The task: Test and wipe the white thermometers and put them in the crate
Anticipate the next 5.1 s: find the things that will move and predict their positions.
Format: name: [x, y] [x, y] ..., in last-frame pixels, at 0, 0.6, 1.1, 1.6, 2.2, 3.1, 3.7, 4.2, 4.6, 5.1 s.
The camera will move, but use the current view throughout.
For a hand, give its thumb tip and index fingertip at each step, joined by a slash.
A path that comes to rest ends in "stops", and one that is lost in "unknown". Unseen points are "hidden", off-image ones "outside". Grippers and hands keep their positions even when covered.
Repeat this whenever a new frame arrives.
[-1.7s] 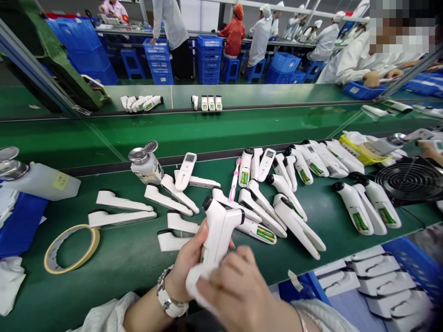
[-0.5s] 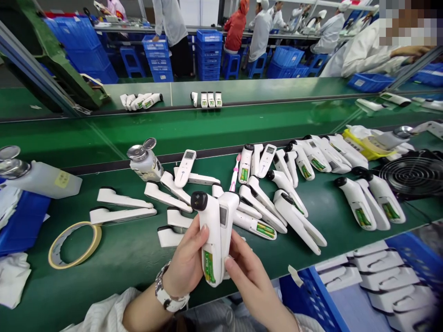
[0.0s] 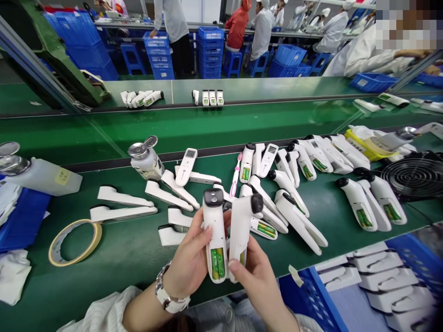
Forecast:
white thermometer: [215, 235] [219, 236] [209, 226] [217, 231] [218, 235] [405, 312] [365, 283] [365, 283] hidden hidden
white thermometer: [240, 232] [239, 232] [246, 230] [249, 227] [245, 229] [428, 316] [375, 298] [375, 298] hidden hidden
white wiping cloth: [229, 259] [229, 259] [229, 259] [229, 259] [229, 259] hidden hidden [249, 256] [246, 252] [246, 252]
white thermometer: [296, 223] [296, 223] [296, 223] [296, 223] [296, 223] [296, 223] [296, 223] [298, 222] [214, 258] [210, 258]
white thermometer: [309, 226] [309, 226] [309, 226] [309, 226] [309, 226] [309, 226] [309, 226] [308, 218] [238, 256] [232, 251]
left hand: [213, 224]/[213, 203] [214, 224]/[220, 207] [208, 220]/[203, 199] [223, 232]/[218, 209] [224, 237]/[219, 209] unknown
right hand: [232, 255]/[235, 225] [237, 251]/[242, 222] [246, 242]/[247, 221] [242, 249]/[246, 220] [241, 256]/[248, 224] [396, 299]/[384, 292] [336, 296]/[332, 298] [305, 235]/[306, 218] [235, 290]/[220, 267] [233, 275]/[217, 262]

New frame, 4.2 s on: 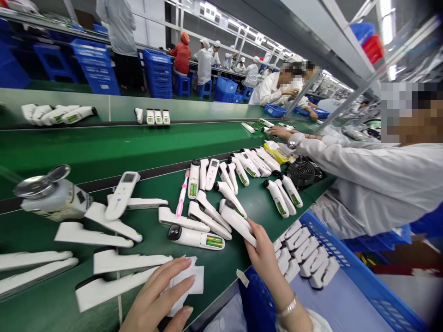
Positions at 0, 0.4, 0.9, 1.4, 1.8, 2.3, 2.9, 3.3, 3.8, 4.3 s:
white thermometer: [237, 225] [149, 299] [144, 302] [146, 297] [149, 297] [143, 290] [156, 280] [154, 279] [151, 282] [153, 285]
white thermometer: [243, 219] [178, 285] [170, 282] [171, 281] [171, 280] [169, 274] [172, 269] [170, 272] [167, 281] [168, 287]
left hand: [181, 300]/[195, 277] [145, 276]/[162, 242] [125, 254]/[173, 245] [129, 250]/[173, 241] [131, 252]/[168, 241] [159, 272]/[163, 258] [148, 264]/[159, 255] [152, 272]/[159, 247] [161, 285]/[162, 255] [162, 284]/[169, 252]
right hand: [242, 236]/[242, 220] [171, 329]/[159, 306] [167, 312]/[153, 303] [182, 284]/[160, 288] [179, 284]/[159, 284] [172, 301]/[162, 281] [168, 306]/[163, 278] [164, 313]/[160, 281] [188, 265]/[194, 239] [188, 244]/[179, 228]

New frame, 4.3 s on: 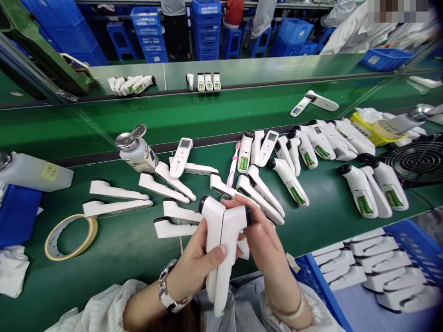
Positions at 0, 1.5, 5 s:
white thermometer: [213, 240] [221, 229] hidden
white thermometer: [229, 247] [262, 237] hidden
left hand: [226, 244]/[227, 218] [209, 215]/[210, 195] unknown
right hand: [252, 216]/[239, 198] [275, 210]/[271, 192] [308, 147]/[304, 139]

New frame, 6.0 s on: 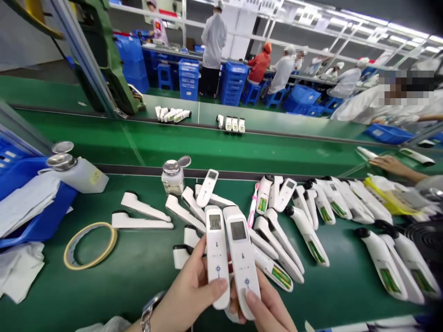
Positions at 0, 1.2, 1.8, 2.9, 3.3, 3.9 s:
white thermometer: [217, 255] [218, 260] [203, 247] [214, 266] [300, 310] outside
white thermometer: [242, 260] [242, 264] [244, 270] hidden hidden hidden
left hand: [230, 274]/[226, 237] [233, 274]/[225, 247] [218, 258]/[214, 249] [233, 290]/[224, 273] outside/[311, 325] outside
right hand: [246, 285]/[233, 266] [228, 296]/[231, 262] [248, 295]/[241, 275] [332, 331]/[324, 325] outside outside

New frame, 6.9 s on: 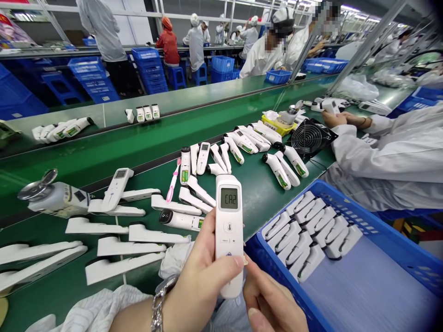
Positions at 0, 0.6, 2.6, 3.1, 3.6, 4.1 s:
white thermometer: [199, 191] [199, 191] hidden hidden [198, 198] [158, 259]
white thermometer: hidden hidden hidden hidden [200, 188] [184, 236]
left hand: [243, 248]/[235, 215] [240, 258]/[231, 214] unknown

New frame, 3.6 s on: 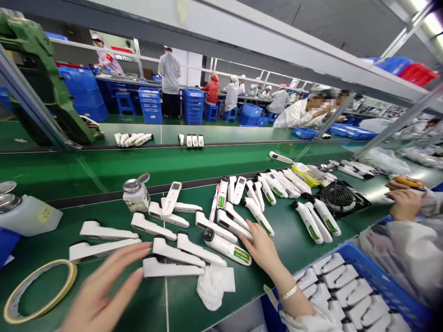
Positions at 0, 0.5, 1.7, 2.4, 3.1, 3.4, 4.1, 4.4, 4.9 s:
white thermometer: [232, 226] [215, 261] [200, 249] [201, 242] [205, 236] [200, 238] [208, 250] [207, 249] [206, 246]
white thermometer: [239, 218] [233, 259] [220, 267] [216, 253] [219, 256] [214, 255] [219, 267] stops
left hand: [140, 272]/[143, 256] [212, 247]/[225, 248] [207, 243]/[211, 244] [190, 236]/[207, 229] [206, 242]/[209, 231] [209, 248]/[210, 236] [202, 246]/[220, 250] [202, 246]/[218, 247] [203, 242]/[225, 253]
right hand: [242, 234]/[242, 221] [237, 286]/[226, 269] [228, 296]/[219, 276] [220, 299]/[223, 260] [224, 309]/[227, 266] [215, 311]/[220, 265] [215, 231]/[213, 221] [206, 266]/[214, 221] [223, 245]/[213, 228]

